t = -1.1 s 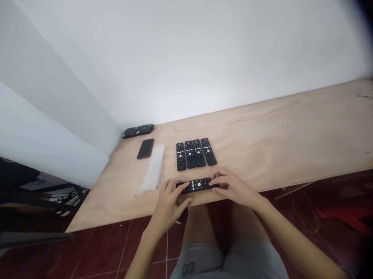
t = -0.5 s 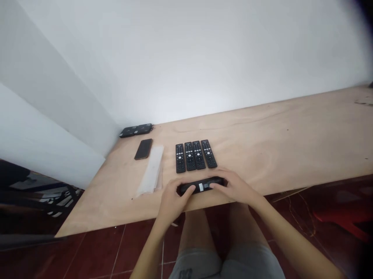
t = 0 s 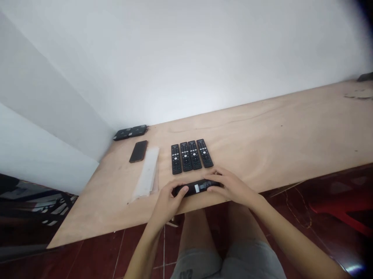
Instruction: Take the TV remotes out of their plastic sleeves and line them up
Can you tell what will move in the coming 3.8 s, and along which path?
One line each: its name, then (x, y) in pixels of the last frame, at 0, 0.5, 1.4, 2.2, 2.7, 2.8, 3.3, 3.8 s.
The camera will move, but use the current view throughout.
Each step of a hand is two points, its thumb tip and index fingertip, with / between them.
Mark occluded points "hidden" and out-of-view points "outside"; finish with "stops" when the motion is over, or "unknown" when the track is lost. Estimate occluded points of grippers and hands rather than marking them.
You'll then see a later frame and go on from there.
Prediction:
black TV remote: (196, 188) (196, 188) (196, 187) (196, 189) (197, 188) (199, 188) (159, 182) (164, 164)
left hand: (187, 186)/(187, 184) (189, 186)/(188, 183) (176, 193)/(177, 178) (188, 196)/(190, 184) (187, 193)/(189, 183) (186, 194)/(186, 183) (153, 169)/(148, 162) (162, 152)/(161, 148)
right hand: (209, 189)/(201, 178) (208, 189)/(201, 179) (209, 188)/(201, 179) (207, 190)/(200, 181) (208, 193)/(199, 181) (209, 188)/(201, 181) (193, 186)/(201, 196) (203, 181)/(211, 190)

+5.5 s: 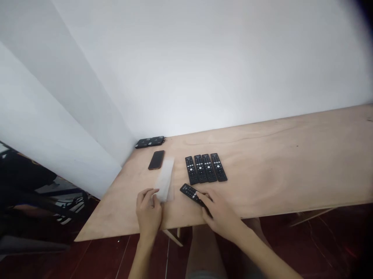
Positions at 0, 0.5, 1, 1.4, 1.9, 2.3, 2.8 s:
black TV remote: (195, 196) (241, 192) (243, 192) (245, 192) (245, 191) (246, 195) (245, 204)
clear plastic sleeve: (164, 180) (174, 198) (167, 223) (192, 203) (193, 201) (195, 200) (203, 187)
left hand: (154, 194)/(159, 190) (163, 211)/(163, 208) (142, 237)/(143, 232) (170, 209)/(174, 195) (164, 213)/(171, 206) (190, 230)/(195, 228) (212, 203)/(216, 203)
right hand: (206, 209)/(196, 194) (249, 198)/(241, 191) (250, 197)/(241, 185) (252, 196)/(242, 184) (251, 197)/(242, 184) (253, 200)/(244, 188) (252, 210)/(242, 197)

